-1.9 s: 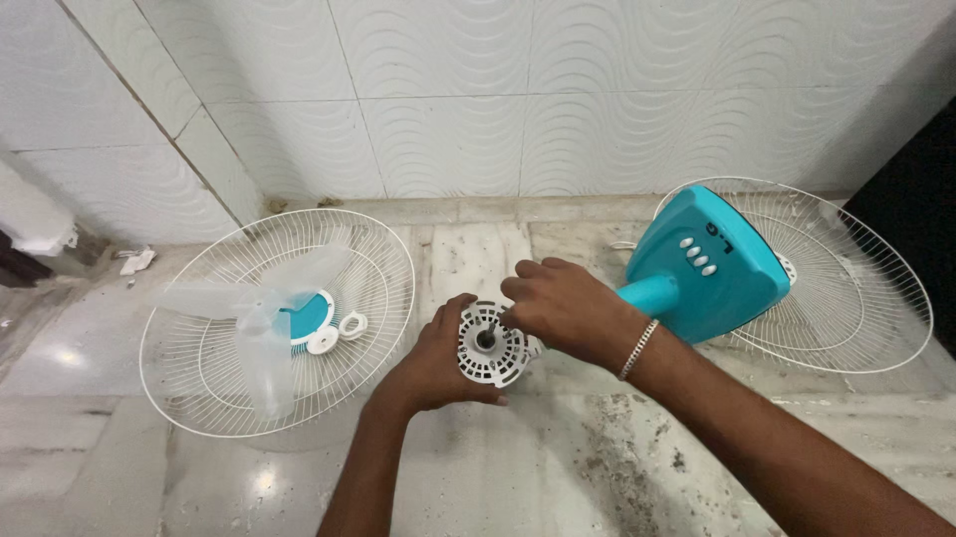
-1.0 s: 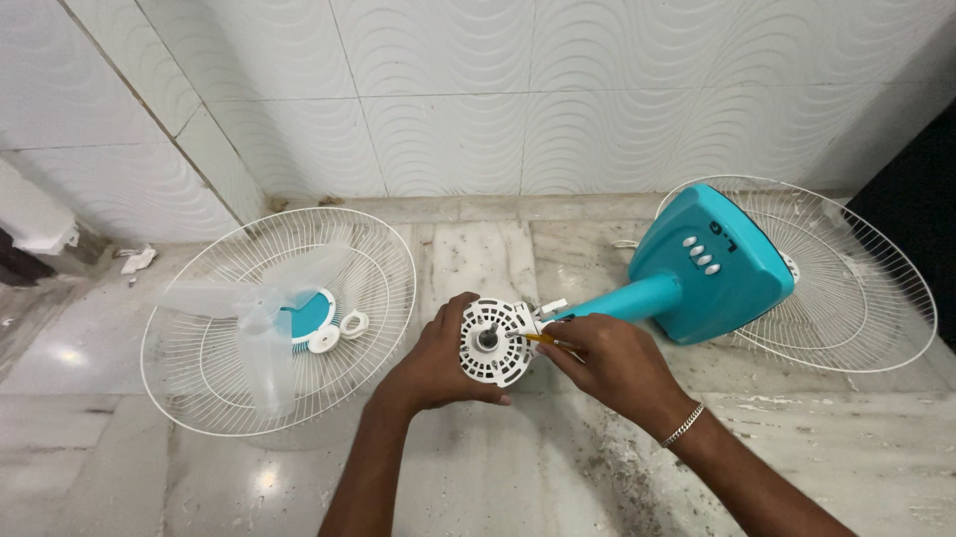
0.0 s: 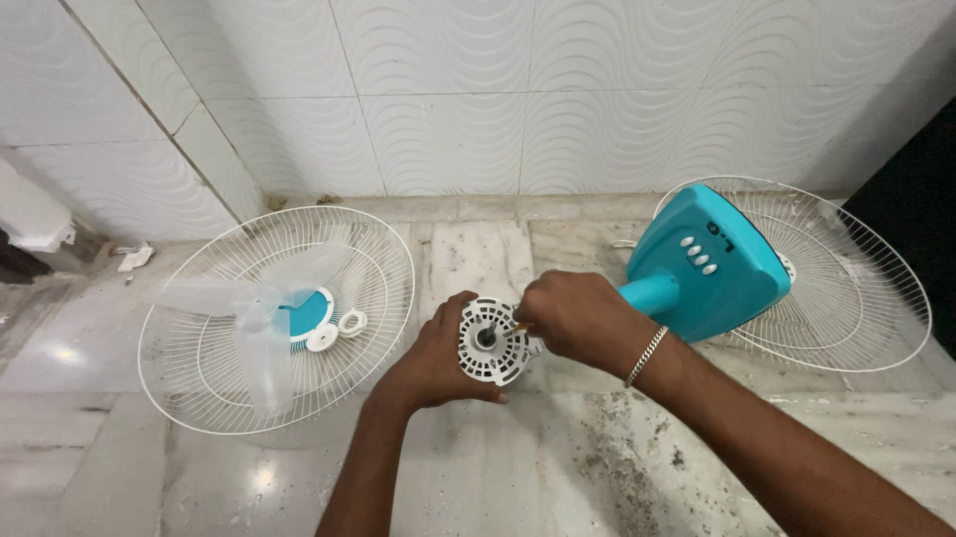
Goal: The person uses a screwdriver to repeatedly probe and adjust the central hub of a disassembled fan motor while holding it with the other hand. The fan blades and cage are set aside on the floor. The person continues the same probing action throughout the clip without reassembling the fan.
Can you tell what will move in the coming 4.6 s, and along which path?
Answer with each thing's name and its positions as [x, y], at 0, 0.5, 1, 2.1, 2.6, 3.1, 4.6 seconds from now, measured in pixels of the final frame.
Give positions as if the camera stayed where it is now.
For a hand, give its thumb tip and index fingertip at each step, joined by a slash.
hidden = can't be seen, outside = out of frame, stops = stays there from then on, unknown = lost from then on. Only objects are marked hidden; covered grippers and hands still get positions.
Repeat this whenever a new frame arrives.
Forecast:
yellow-handled screwdriver: [521, 328] [586, 351] [647, 372] [642, 437] stops
right hand: [531, 331]/[530, 325] [540, 335]/[509, 326] [647, 387]/[645, 364] [641, 414]/[638, 398] [566, 357]/[567, 336] [526, 341]/[526, 325] [511, 348]/[516, 337]

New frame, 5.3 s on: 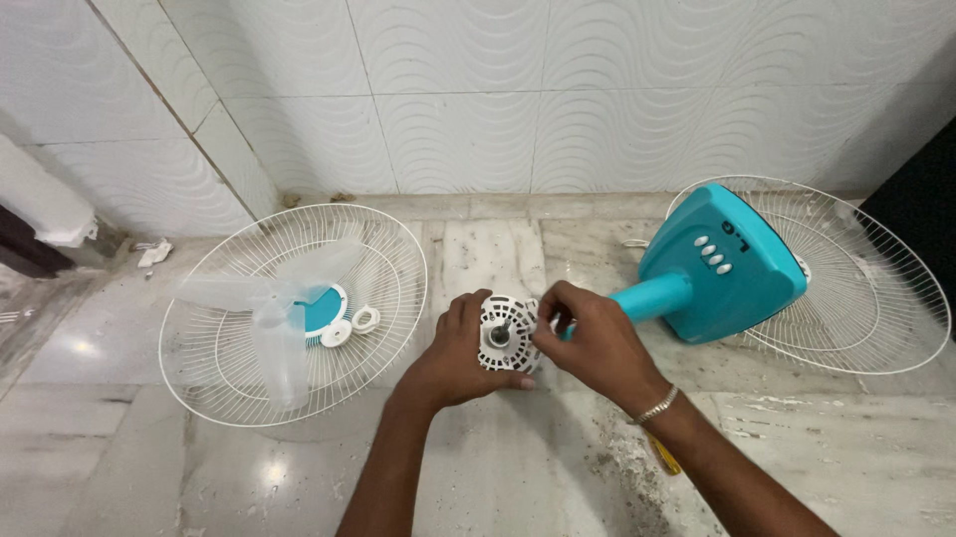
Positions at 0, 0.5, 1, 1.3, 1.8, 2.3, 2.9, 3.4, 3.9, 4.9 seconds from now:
yellow-handled screwdriver: [662, 452] [662, 452] [662, 452] [662, 452] [662, 452] [662, 452] [662, 452] [662, 452] [662, 452] [642, 407]
small metal screw: hidden [705, 379] [802, 361] [850, 380] hidden hidden [887, 415] [887, 415] hidden hidden
left hand: [531, 392]/[481, 292] [522, 329]/[485, 294] [519, 322]/[492, 296] [515, 329]/[492, 298] [519, 333]/[492, 302] [525, 335]/[508, 303] [541, 332]/[502, 303] [541, 348]/[494, 307] [517, 346]/[486, 304] [505, 408]/[471, 295]
right hand: [535, 333]/[548, 322] [711, 381]/[715, 371] [816, 376]/[819, 369] [858, 398]/[864, 391] [881, 416]/[880, 410] [881, 414]/[891, 415] [912, 427]/[912, 422] [909, 399]/[915, 396] [765, 354]/[767, 348] [644, 427]/[642, 403]

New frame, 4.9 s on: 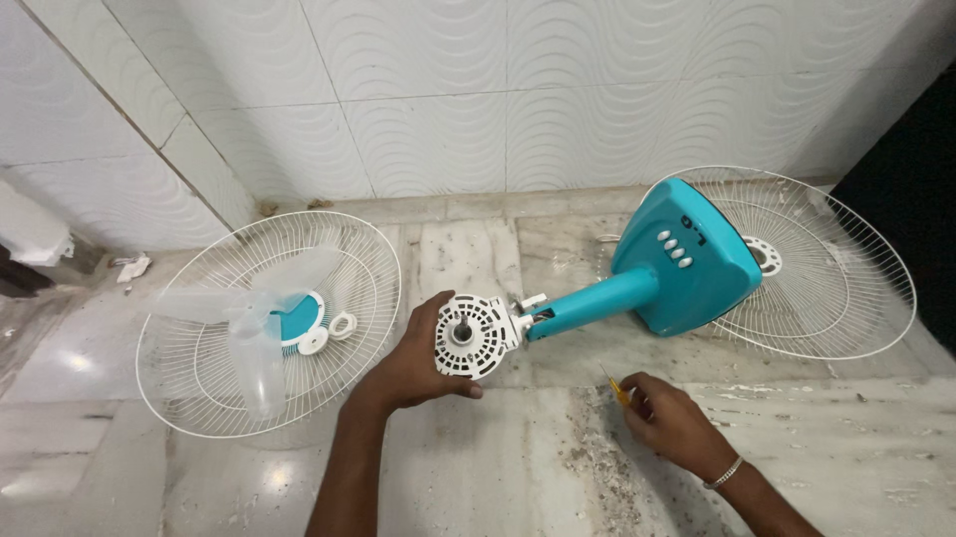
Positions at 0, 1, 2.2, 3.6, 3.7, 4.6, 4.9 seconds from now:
teal fan body with white motor: [606, 297] [618, 294] [569, 274] [585, 256] [584, 257] [589, 254] [594, 252]
yellow-handled screwdriver: [620, 394] [551, 362] [668, 313] [649, 330] [645, 332] [625, 327] [624, 323]
left hand: [484, 401]/[449, 291] [488, 396]/[457, 300] [479, 386]/[422, 324] [533, 410]/[499, 305] [538, 412]/[502, 301] [538, 400]/[521, 304] [541, 391]/[517, 300]
right hand: [626, 413]/[624, 390] [558, 380]/[559, 361] [670, 319]/[672, 295] [642, 340]/[647, 325] [638, 345]/[642, 325] [610, 335]/[617, 334] [611, 337]/[612, 322]

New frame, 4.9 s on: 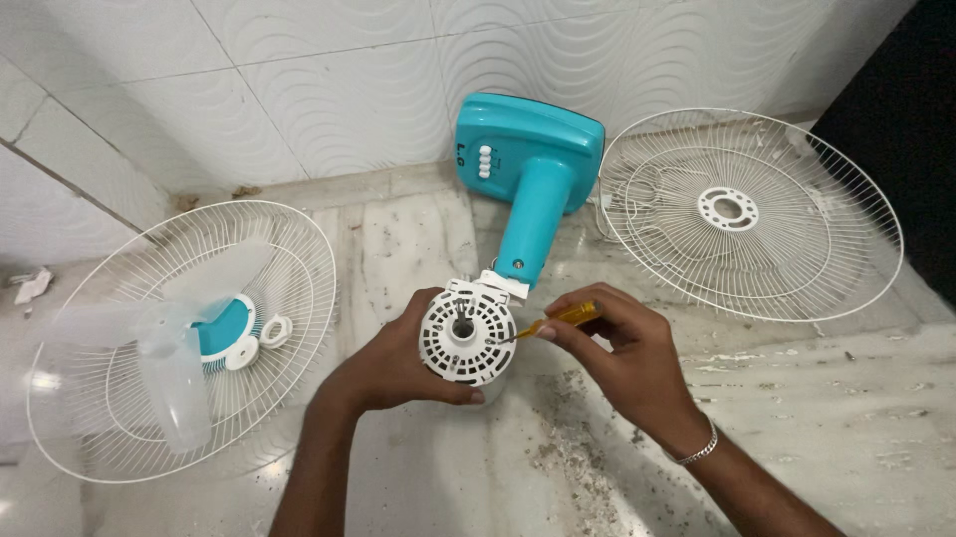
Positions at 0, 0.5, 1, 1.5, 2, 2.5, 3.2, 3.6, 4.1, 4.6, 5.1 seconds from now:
yellow-handled screwdriver: [553, 321] [555, 313] [572, 304] [551, 294] [549, 295] [543, 289] [546, 296] [556, 282] [547, 290] [537, 295] [536, 301]
left hand: [477, 400]/[452, 293] [496, 378]/[449, 291] [493, 393]/[453, 278] [496, 387]/[444, 273] [497, 391]/[443, 274] [501, 393]/[457, 291] [499, 390]/[455, 288] [487, 390]/[458, 280] [486, 396]/[443, 275] [492, 396]/[455, 275] [494, 397]/[461, 272]
right hand: [547, 332]/[549, 314] [553, 321]/[551, 296] [578, 307]/[584, 270] [552, 300]/[556, 265] [549, 294]/[557, 286] [530, 298]/[552, 282] [547, 304]/[543, 288] [551, 284]/[558, 262] [542, 297]/[549, 277] [529, 304]/[539, 284] [552, 310]/[527, 298]

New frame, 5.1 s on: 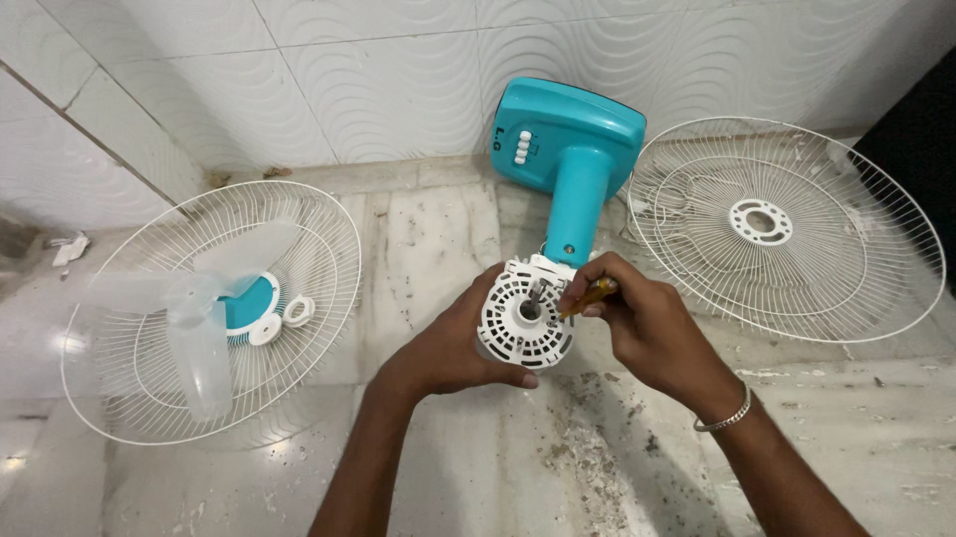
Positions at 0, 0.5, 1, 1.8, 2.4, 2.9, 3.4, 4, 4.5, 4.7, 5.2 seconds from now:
yellow-handled screwdriver: [589, 297] [613, 275] [604, 281] [587, 284] [613, 272] [599, 277] [598, 282] [582, 299] [614, 273] [604, 275] [600, 278]
right hand: [603, 308]/[580, 292] [610, 277]/[622, 235] [594, 281]/[621, 258] [576, 293]/[598, 257] [619, 273]/[621, 252] [593, 281]/[613, 258] [589, 285]/[608, 258] [600, 295]/[587, 278] [615, 270]/[623, 247] [599, 281]/[609, 255] [590, 285]/[603, 261]

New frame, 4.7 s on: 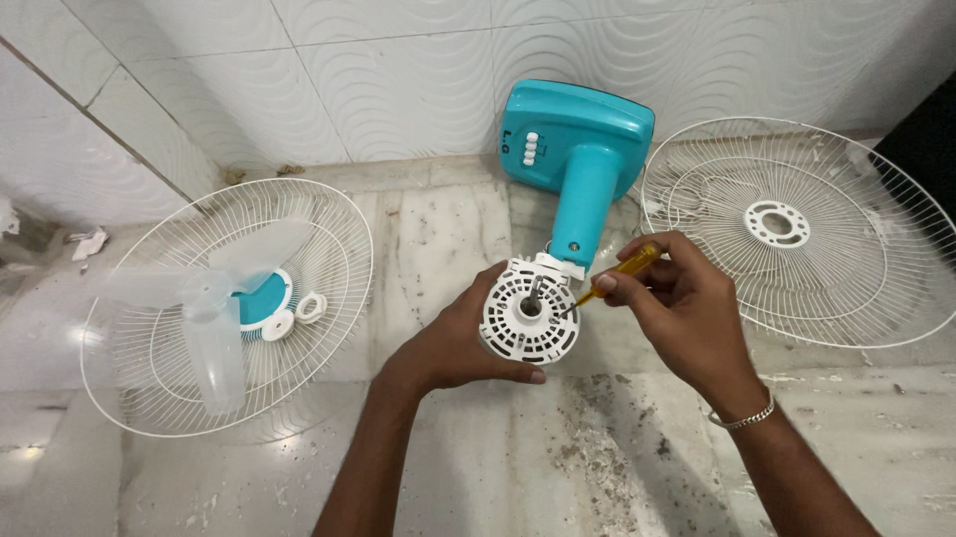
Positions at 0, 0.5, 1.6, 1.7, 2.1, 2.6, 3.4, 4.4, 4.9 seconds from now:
yellow-handled screwdriver: [615, 276] [611, 278] [602, 285] [603, 283] [607, 281] [617, 278] [673, 313] [642, 304] [620, 298]
left hand: [541, 381]/[512, 262] [540, 384]/[511, 264] [540, 384]/[513, 265] [541, 384]/[515, 263] [541, 385]/[514, 262] [539, 388]/[511, 268] [574, 376]/[522, 260] stops
right hand: [610, 282]/[621, 256] [601, 285]/[614, 261] [591, 295]/[605, 266] [592, 295]/[606, 267] [608, 285]/[623, 258] [616, 279]/[634, 253] [672, 319]/[691, 294] [642, 306]/[651, 286] [650, 289]/[641, 279]

